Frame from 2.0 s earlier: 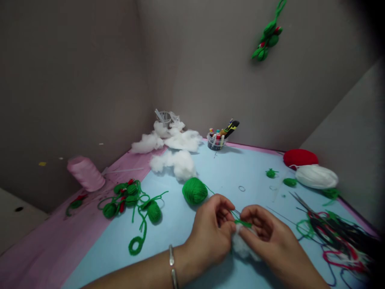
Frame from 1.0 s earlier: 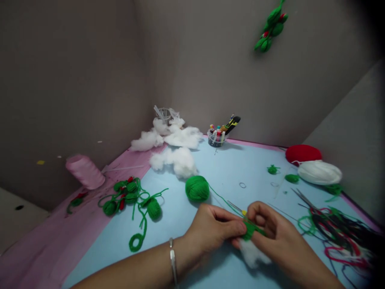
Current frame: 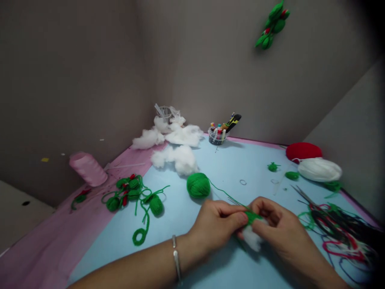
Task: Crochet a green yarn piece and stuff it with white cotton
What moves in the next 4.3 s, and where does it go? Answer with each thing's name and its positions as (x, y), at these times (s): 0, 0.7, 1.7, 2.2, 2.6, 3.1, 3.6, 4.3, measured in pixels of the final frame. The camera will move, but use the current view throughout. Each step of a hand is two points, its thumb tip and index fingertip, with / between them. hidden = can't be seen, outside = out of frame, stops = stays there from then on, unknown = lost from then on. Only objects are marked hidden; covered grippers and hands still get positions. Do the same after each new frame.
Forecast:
small green crocheted piece: (251, 218) (232, 209) (232, 211) (233, 211) (240, 218) (239, 215) (236, 223) (235, 207)
small wad of white cotton: (252, 237) (239, 220) (232, 222) (229, 218) (228, 213) (231, 216) (227, 209) (223, 204)
left hand: (254, 218)/(257, 224) (231, 215)/(243, 210) (233, 217)/(240, 205) (237, 222)/(239, 214) (232, 221)/(243, 214) (241, 235)/(243, 226) (229, 221)/(236, 209) (233, 215)/(238, 202)
right hand: (246, 220)/(254, 219) (238, 224)/(238, 212) (241, 219)/(236, 215) (243, 220)/(241, 224) (241, 228)/(248, 236) (240, 221)/(244, 229) (235, 226)/(241, 233) (238, 223)/(252, 230)

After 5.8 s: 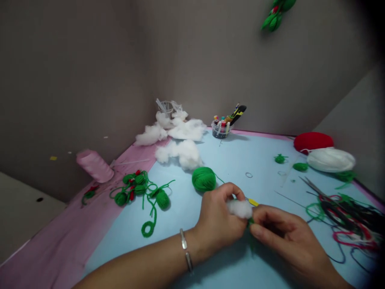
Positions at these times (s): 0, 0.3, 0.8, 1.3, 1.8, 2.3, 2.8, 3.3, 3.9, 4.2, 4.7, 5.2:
small green crocheted piece: (250, 221) (252, 209) (250, 206) (244, 212) (246, 208) (244, 206) (247, 200) (238, 202) (239, 205) (244, 205) (255, 205) (239, 200)
small wad of white cotton: (240, 209) (240, 199) (243, 215) (237, 210) (232, 205) (234, 206) (248, 214) (238, 207) (244, 212) (244, 214) (259, 211) (241, 210)
left hand: (244, 215)/(243, 205) (251, 212)/(246, 196) (260, 218)/(242, 203) (237, 219)/(246, 207) (253, 218)/(253, 205) (240, 215)/(240, 201) (262, 213)/(252, 198) (238, 212)/(242, 202) (240, 212)/(247, 205) (245, 215)/(250, 201) (260, 217)/(260, 200) (235, 205)/(247, 199)
right hand: (248, 222)/(256, 234) (248, 206)/(258, 219) (249, 216)/(257, 226) (246, 226)/(259, 242) (249, 216)/(255, 228) (244, 212)/(250, 218) (254, 209)/(251, 204) (249, 218)/(246, 219) (253, 212)/(251, 211) (254, 211)/(252, 211) (267, 206)/(261, 209) (252, 209)/(247, 207)

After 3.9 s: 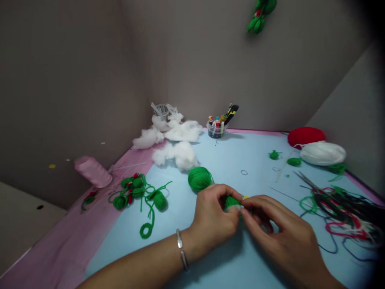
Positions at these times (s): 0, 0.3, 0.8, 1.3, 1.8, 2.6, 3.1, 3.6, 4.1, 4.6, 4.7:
small green crocheted piece: (232, 202) (236, 202) (246, 201) (232, 197) (244, 205) (240, 201) (250, 206) (246, 202) (248, 206) (249, 213) (245, 211)
small wad of white cotton: (237, 209) (237, 211) (251, 207) (234, 207) (244, 212) (239, 204) (243, 205) (248, 205) (253, 206) (250, 217) (247, 213)
left hand: (233, 209)/(239, 202) (238, 212)/(242, 198) (252, 212)/(252, 196) (229, 202)/(241, 196) (244, 220)/(256, 202) (239, 207)/(256, 198) (248, 216)/(259, 200) (239, 206)/(240, 199) (243, 215)/(246, 204) (251, 199)/(244, 203) (249, 196)/(243, 203)
right hand: (244, 208)/(242, 207) (245, 207)/(243, 207) (257, 202)/(252, 205) (243, 205)/(239, 204) (249, 207)/(250, 208) (237, 201)/(235, 197) (248, 206)/(244, 202) (238, 203)/(235, 195) (241, 205)/(240, 204) (244, 216)/(241, 204) (240, 215)/(240, 202)

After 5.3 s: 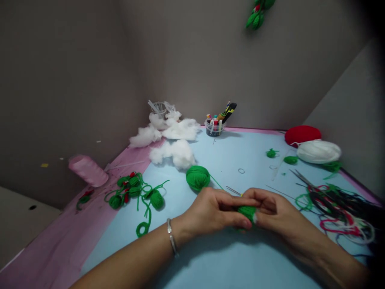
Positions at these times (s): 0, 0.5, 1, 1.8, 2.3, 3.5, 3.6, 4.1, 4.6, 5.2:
small green crocheted piece: (247, 213) (245, 207) (251, 220) (233, 198) (229, 201) (231, 201) (231, 201) (233, 195) (230, 199) (236, 212)
small wad of white cotton: (254, 217) (252, 208) hidden hidden hidden hidden hidden (233, 197) hidden hidden
left hand: (262, 229)/(261, 205) (260, 228)/(258, 197) (260, 237)/(271, 212) (248, 204)/(235, 195) (233, 209)/(236, 197) (231, 205)/(239, 194) (231, 205)/(240, 194) (235, 203)/(243, 186) (230, 204)/(234, 195) (236, 218)/(247, 210)
right hand: (244, 213)/(244, 209) (250, 215)/(243, 204) (251, 223)/(248, 217) (241, 205)/(235, 193) (240, 207)/(236, 207) (240, 211)/(243, 229) (238, 214)/(242, 234) (237, 207)/(242, 220) (237, 206)/(239, 214) (252, 218)/(261, 240)

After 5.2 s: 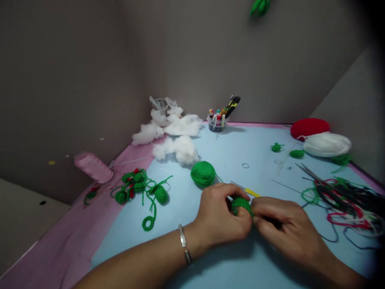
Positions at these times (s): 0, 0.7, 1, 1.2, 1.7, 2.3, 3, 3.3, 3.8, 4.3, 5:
small green crocheted piece: (241, 206) (240, 203) (240, 202) (239, 198) (235, 194) (238, 195) (236, 205) (239, 197) (242, 206) (232, 188) (234, 194)
left hand: (241, 212)/(252, 203) (246, 209)/(252, 199) (240, 208)/(254, 198) (254, 205)/(254, 193) (240, 198)/(244, 185) (240, 200)/(246, 188) (235, 208)/(250, 203) (239, 206)/(251, 190) (239, 210)/(251, 205) (240, 196)/(239, 184) (239, 200)/(242, 188)
right hand: (258, 212)/(266, 233) (251, 211)/(259, 229) (248, 209)/(256, 228) (250, 205)/(256, 223) (245, 201)/(241, 195) (249, 199)/(246, 203) (244, 215)/(244, 222) (248, 206)/(247, 210) (253, 219)/(255, 226) (251, 194)/(245, 192) (243, 200)/(240, 205)

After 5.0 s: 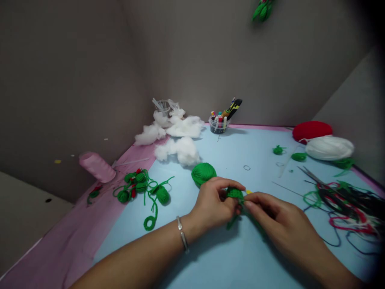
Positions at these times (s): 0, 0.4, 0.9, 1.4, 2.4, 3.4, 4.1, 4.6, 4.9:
small green crocheted piece: (235, 195) (235, 200) (239, 194) (234, 200) (241, 199) (224, 180) (220, 175) (217, 176) (222, 181)
left hand: (241, 202)/(243, 190) (234, 206)/(240, 196) (244, 202)/(248, 186) (232, 208)/(239, 197) (251, 199)/(244, 186) (226, 187)/(230, 171) (222, 185)/(222, 168) (222, 183)/(219, 169) (226, 190)/(225, 177)
right hand: (244, 202)/(241, 207) (245, 211)/(243, 221) (247, 201)/(244, 200) (243, 213)/(242, 223) (247, 220)/(233, 223) (226, 188)/(235, 191) (223, 184)/(232, 184) (241, 162)/(250, 157) unknown

